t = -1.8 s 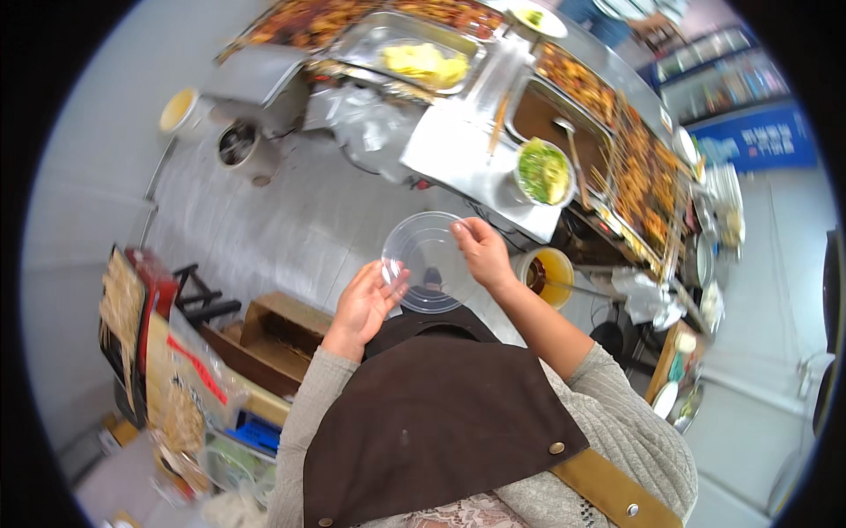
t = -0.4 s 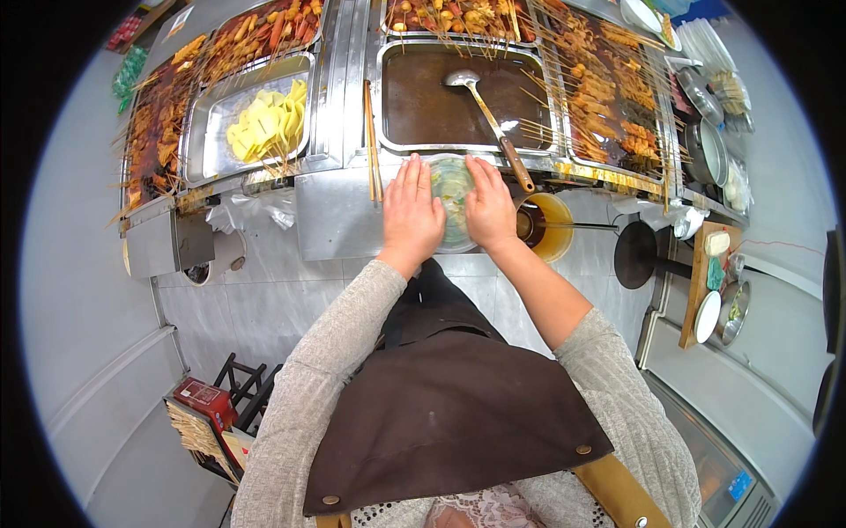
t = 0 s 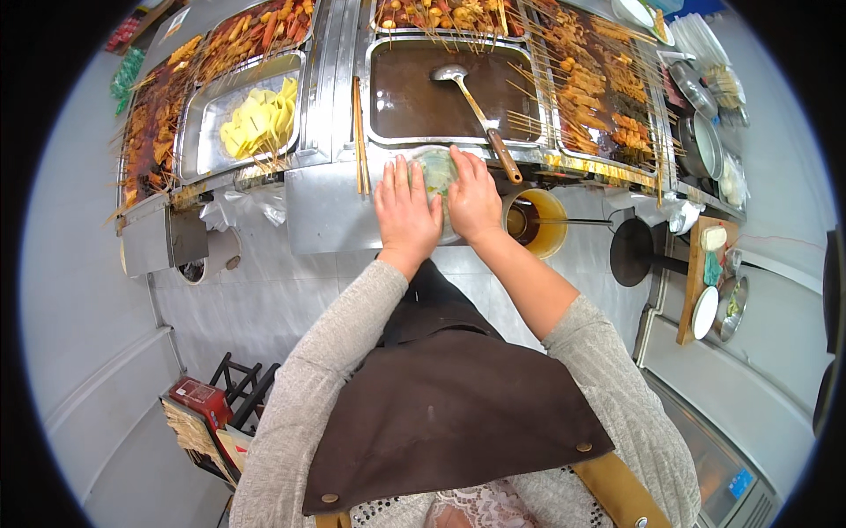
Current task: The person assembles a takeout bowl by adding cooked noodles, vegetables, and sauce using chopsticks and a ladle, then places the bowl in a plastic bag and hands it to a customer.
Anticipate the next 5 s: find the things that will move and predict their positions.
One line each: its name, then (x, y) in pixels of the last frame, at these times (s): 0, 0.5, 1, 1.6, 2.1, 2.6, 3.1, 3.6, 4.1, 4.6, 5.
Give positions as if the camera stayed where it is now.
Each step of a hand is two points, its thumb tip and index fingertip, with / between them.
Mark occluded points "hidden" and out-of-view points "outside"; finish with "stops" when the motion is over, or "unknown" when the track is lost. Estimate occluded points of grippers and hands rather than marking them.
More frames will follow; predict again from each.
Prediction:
clear plastic bag: hidden hidden hidden hidden (272, 202) (266, 252) (260, 238) (353, 298) (563, 336) (612, 289) (610, 258)
left hand: (437, 197)/(417, 164) (415, 146)/(414, 151) (409, 220)/(408, 227) (271, 247)/(272, 247) (279, 215)/(274, 207) (232, 239)/(239, 243) (238, 281)/(241, 286) (399, 321)/(404, 311) (543, 323)/(542, 296) (590, 284)/(580, 288) (605, 280)/(601, 287)
right hand: (457, 183)/(455, 150) (437, 142)/(454, 154) (467, 221)/(464, 226) (425, 271)/(425, 278) (370, 292)/(374, 296) (333, 289)/(338, 291) (367, 299)/(370, 302) (414, 310)/(405, 299) (595, 326)/(576, 317) (660, 284)/(651, 274) (688, 214)/(683, 210)

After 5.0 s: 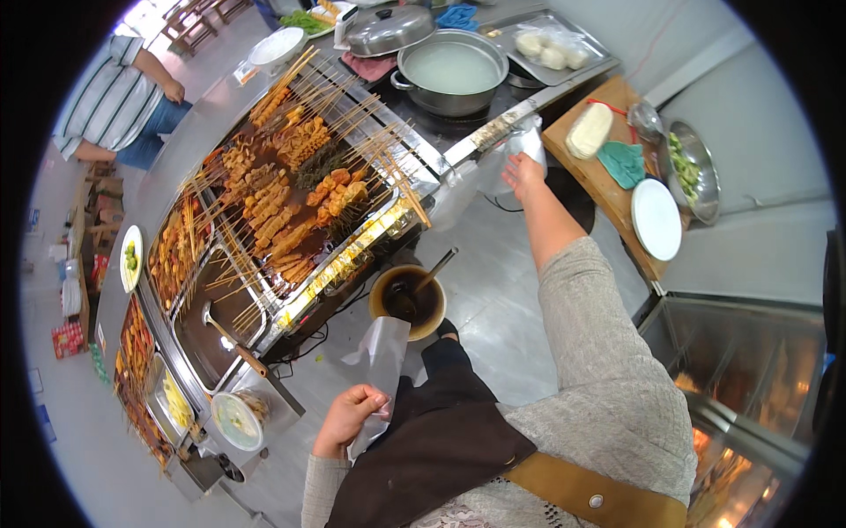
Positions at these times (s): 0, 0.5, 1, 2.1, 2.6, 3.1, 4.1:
clear round plastic lid: (235, 421) (235, 421) (235, 421) (235, 421) (235, 421) (235, 421) (166, 457)
takeout bowl of noodles and greens: (242, 417) (242, 417) (242, 417) (242, 417) (242, 417) (242, 417) (172, 453)
clear plastic bag: (379, 363) (401, 351) (372, 327) (325, 465) (286, 476) (322, 489) (258, 437)
left hand: (380, 395)/(385, 400) (392, 377)/(394, 384) (386, 360)/(380, 368) (298, 463)/(304, 459) (289, 503)/(282, 495) (295, 494)/(287, 482) (223, 426)/(235, 420)
right hand: (518, 154)/(515, 153) (511, 142)/(514, 137) (386, 356)/(389, 357) (341, 456)/(326, 439) (342, 470)/(329, 469) (254, 395)/(257, 372) (176, 428)/(172, 402)

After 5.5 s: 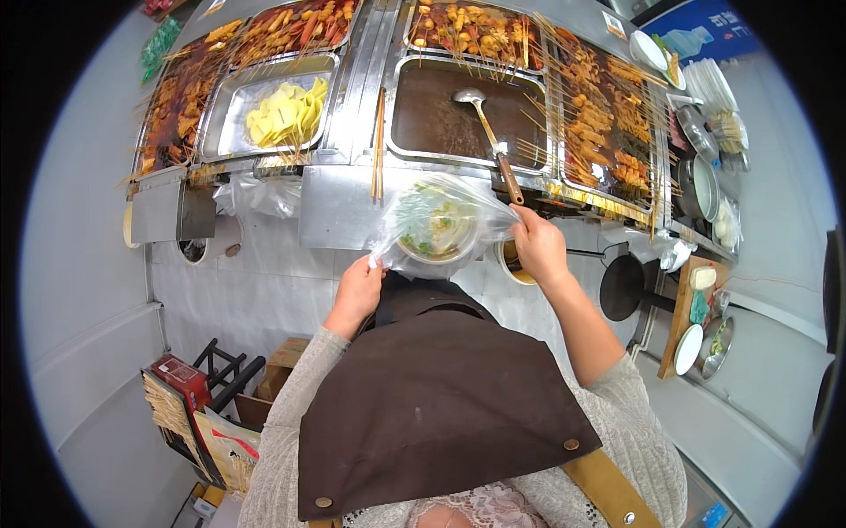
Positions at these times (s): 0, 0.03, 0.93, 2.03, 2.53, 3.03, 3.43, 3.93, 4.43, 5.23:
clear round plastic lid: (438, 216) (438, 216) (438, 216) (442, 219) (444, 156) outside outside outside hidden hidden
takeout bowl of noodles and greens: (438, 222) (438, 222) (438, 222) (444, 224) (449, 167) outside outside outside hidden hidden
clear plastic bag: (440, 222) (440, 222) (445, 225) (441, 219) (447, 150) outside outside outside hidden hidden
white plate: hidden hidden hidden outside outside outside outside outside outside (397, 65)
bunch of broccoli and potato skewers: hidden hidden hidden outside outside outside outside outside outside (390, 56)
left hand: (378, 257)/(379, 262) (379, 257)/(379, 261) (421, 198)/(448, 180) (413, 211)/(427, 190) (358, 226)/(371, 212) (336, 230)/(344, 222) (327, 225)/(335, 219) (337, 194)/(346, 190) (326, 220)/(333, 216) (359, 138)/(369, 143)
right hand: (518, 218)/(514, 202) (520, 226)/(516, 207) (494, 204)/(463, 176) (495, 225)/(487, 227) (516, 34)/(505, 47) outside outside unknown

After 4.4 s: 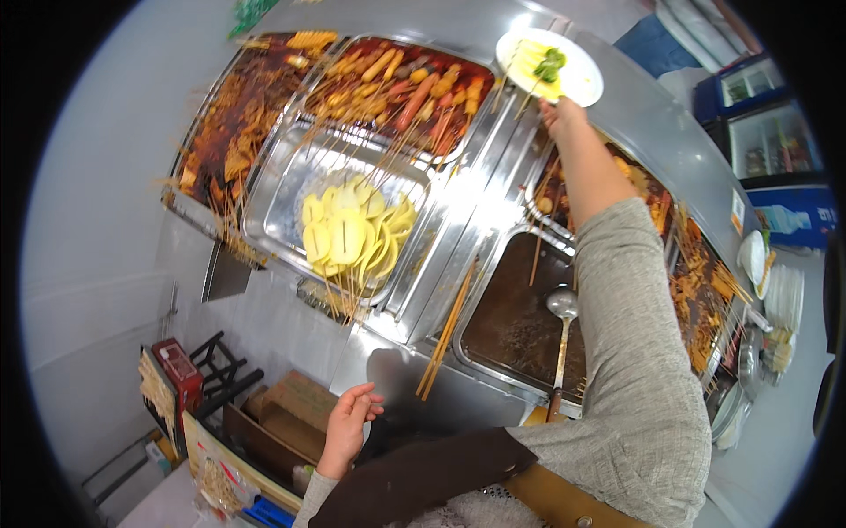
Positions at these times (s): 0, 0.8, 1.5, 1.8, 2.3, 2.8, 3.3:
white plate: (549, 67) (508, 301) (480, 421) (475, 418) (477, 409) (476, 416) (476, 416)
bunch of broccoli and potato skewers: (545, 65) (505, 310) (445, 486) (370, 416) (378, 271) (370, 281) (559, 524)
left hand: (364, 396)/(373, 386) (424, 385)/(435, 361) (381, 452)/(383, 461) (331, 392)/(337, 405) (342, 271)/(338, 281) (318, 283)/(309, 260) (557, 503)/(562, 498)
right hand: (559, 96)/(554, 96) (525, 358)/(521, 347) (468, 441)/(468, 434) (465, 436)/(462, 434) (466, 431)/(462, 427) (483, 479)/(478, 473) (613, 515)/(616, 513)

